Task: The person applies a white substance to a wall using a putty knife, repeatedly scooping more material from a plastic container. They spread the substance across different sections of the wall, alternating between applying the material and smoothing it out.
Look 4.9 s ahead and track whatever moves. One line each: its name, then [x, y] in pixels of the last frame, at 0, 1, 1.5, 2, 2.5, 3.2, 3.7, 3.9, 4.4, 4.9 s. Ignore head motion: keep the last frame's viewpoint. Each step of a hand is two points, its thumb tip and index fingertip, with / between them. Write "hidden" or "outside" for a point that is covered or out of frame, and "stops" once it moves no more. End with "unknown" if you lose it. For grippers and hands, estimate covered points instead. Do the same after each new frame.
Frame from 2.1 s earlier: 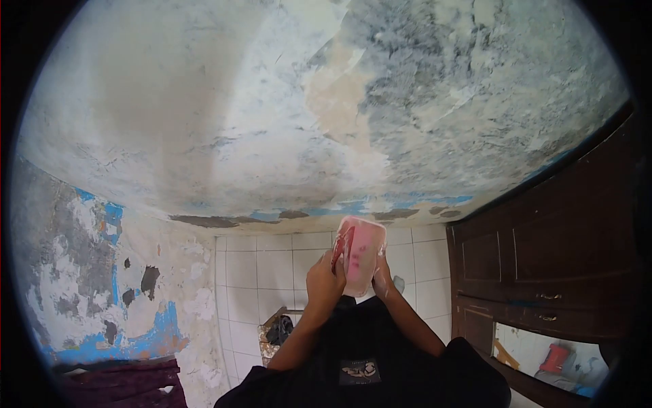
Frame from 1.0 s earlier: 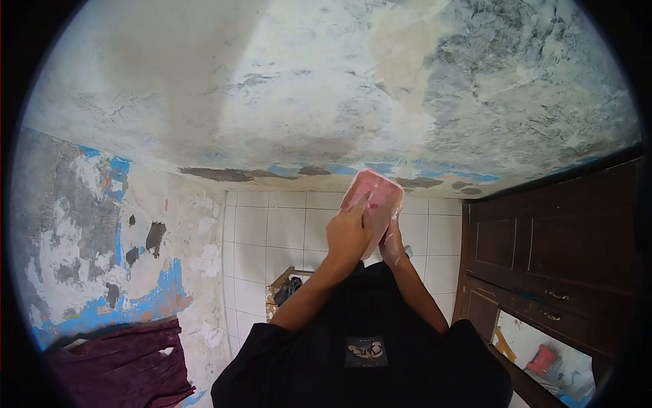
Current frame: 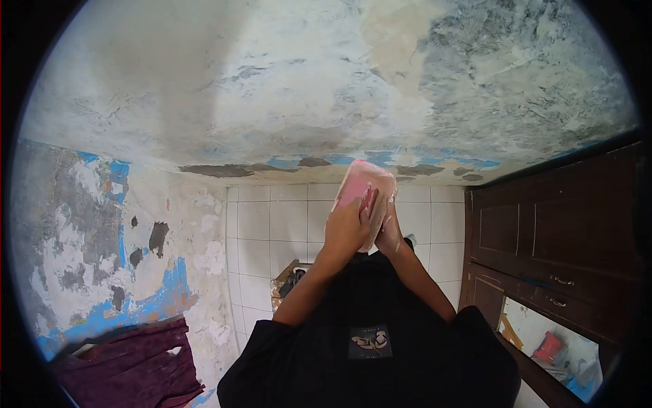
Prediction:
red putty knife: [371, 203] [378, 198] [370, 185] [380, 178] [393, 129] [392, 22] outside outside [378, 9] [503, 30]
pink plastic container: [364, 199] [366, 197] [375, 192] [407, 184] [427, 178] [439, 180] [442, 186] stops
left hand: [363, 208]/[359, 204] [368, 203]/[365, 194] [362, 199]/[362, 185] [374, 187]/[371, 175] [378, 141]/[381, 129] [392, 63]/[398, 1] [459, 27]/outside [426, 33]/outside [378, 52]/outside [475, 64]/[506, 12]
right hand: [394, 192]/[369, 185] [400, 188]/[372, 182] [404, 185]/[378, 178] [435, 180]/[410, 170] [461, 180]/[439, 163] [472, 178]/[450, 165] [473, 187]/[452, 173] [476, 184]/[453, 172] [471, 185]/[451, 172] [472, 188]/[453, 175]

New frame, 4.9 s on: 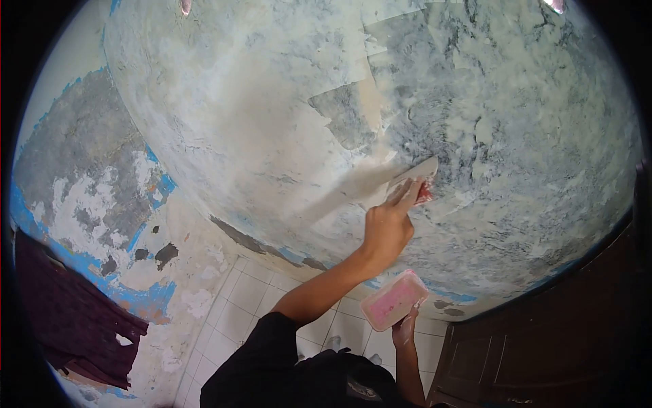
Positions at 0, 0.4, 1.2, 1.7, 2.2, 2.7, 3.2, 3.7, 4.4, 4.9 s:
red putty knife: [417, 184] [415, 196] [408, 179] [389, 157] [383, 89] [388, 98] [356, 68] [407, 106] [417, 110] [397, 127]
left hand: [397, 207]/[416, 172] [407, 220]/[425, 194] [386, 209]/[404, 176] [377, 180]/[391, 145] [375, 134]/[382, 90] [379, 129]/[403, 92] [351, 100]/[352, 58] [403, 140]/[419, 103] [398, 140]/[420, 96] [366, 150]/[401, 125]

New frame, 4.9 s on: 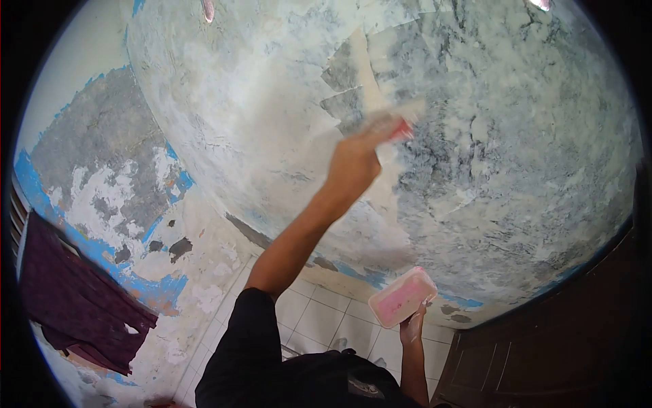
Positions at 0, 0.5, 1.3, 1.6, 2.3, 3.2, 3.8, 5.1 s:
red putty knife: [395, 124] [398, 106] [325, 87] [434, 148] [356, 96] [416, 79] [431, 43] [346, 290]
pink plastic container: [402, 298] [403, 298] [403, 294] [403, 294] [409, 297] [402, 306] [394, 308] [360, 302]
left hand: [368, 145]/[398, 123] [376, 129]/[406, 100] [328, 114]/[323, 85] [410, 171]/[437, 143] [350, 120]/[357, 88] [399, 112]/[425, 77] [422, 82]/[435, 41] [341, 291]/[343, 288]
right hand: [426, 301]/[417, 291] [425, 301]/[416, 292] [426, 296]/[416, 287] [428, 298]/[418, 288] [431, 302]/[423, 292] [428, 308]/[418, 299] [419, 309]/[407, 302] [381, 300]/[375, 292]

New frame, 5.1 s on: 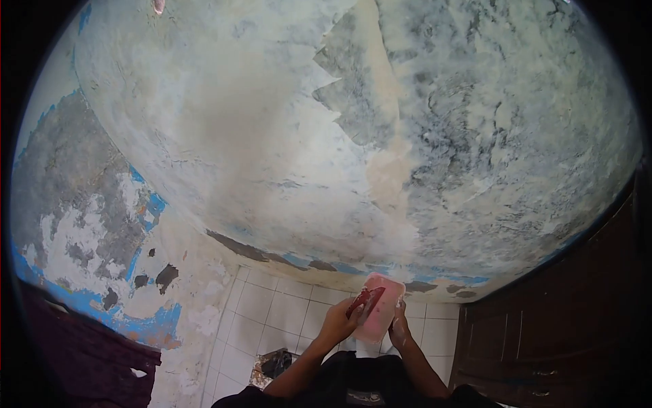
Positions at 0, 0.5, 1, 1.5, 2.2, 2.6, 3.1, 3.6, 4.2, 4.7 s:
red putty knife: [367, 304] [350, 287] [356, 302] [347, 285] [378, 260] [389, 241] outside hidden outside hidden
pink plastic container: [378, 308] [364, 295] [358, 293] [366, 287] [387, 270] [397, 261] [401, 262] [409, 263] [412, 267] [413, 276]
left hand: [361, 307]/[362, 302] [342, 301]/[344, 290] [348, 306]/[348, 303] [341, 290]/[341, 286] [366, 267]/[368, 264] [379, 243]/[381, 238] outside unknown
right hand: [401, 303]/[391, 294] [386, 293]/[372, 283] [380, 296]/[365, 286] [383, 288]/[374, 279] [408, 268]/[401, 263] [418, 263]/[414, 258] [427, 263]/[422, 262] [430, 264]/[431, 264] [435, 267]/[434, 265] [435, 275]/[433, 272]

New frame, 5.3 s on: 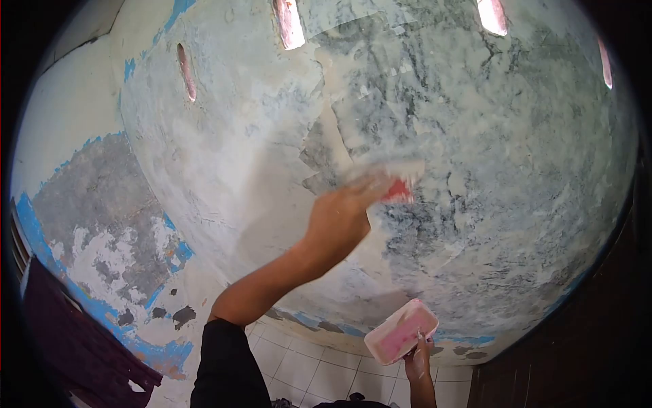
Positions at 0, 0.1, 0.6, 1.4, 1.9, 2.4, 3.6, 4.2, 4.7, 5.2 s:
red putty knife: [389, 185] [377, 116] [382, 93] [378, 82] [314, 48] [417, 132] [402, 133] [339, 71] [349, 98] [336, 144]
pink plastic container: [401, 331] [399, 332] [409, 340] [414, 345] [424, 352] [426, 354] [401, 339] [389, 334] stops
left hand: [355, 204]/[391, 180] [341, 145]/[377, 104] [356, 132]/[382, 84] [376, 118]/[394, 78] [318, 74]/[319, 34] [393, 167]/[425, 124] [375, 157]/[407, 133] [321, 91]/[342, 65] [325, 119]/[357, 93] [317, 161]/[337, 129]
right hand: [421, 331]/[421, 328] [420, 331]/[419, 328] [427, 341]/[428, 335] [432, 343]/[434, 340] [442, 351]/[443, 347] [444, 354]/[445, 348] [417, 340]/[422, 334] [407, 333]/[409, 328] [411, 339]/[413, 334] [406, 337]/[409, 331]

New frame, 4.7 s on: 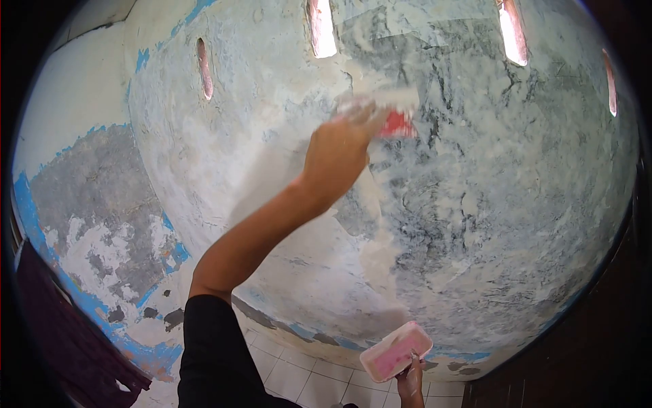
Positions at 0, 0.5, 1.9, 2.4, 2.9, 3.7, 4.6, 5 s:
red putty knife: [383, 114] [363, 158] [289, 103] [337, 140] [301, 141] [388, 37] [461, 94] [428, 278]
pink plastic container: [396, 352] [393, 349] [384, 352] [382, 354] [379, 355] [374, 352] [393, 357] [408, 357]
left hand: [357, 132]/[391, 110] [341, 174]/[365, 143] [282, 129]/[292, 94] [325, 167]/[348, 128] [296, 166]/[309, 131] [380, 57]/[390, 20] [442, 121]/[458, 91] [413, 286]/[415, 278]
right hand: [413, 352]/[415, 348] [409, 351]/[411, 345] [400, 352]/[404, 348] [399, 353]/[403, 350] [396, 354]/[399, 350] [389, 352]/[397, 349] [408, 356]/[413, 354] [429, 358]/[426, 350]

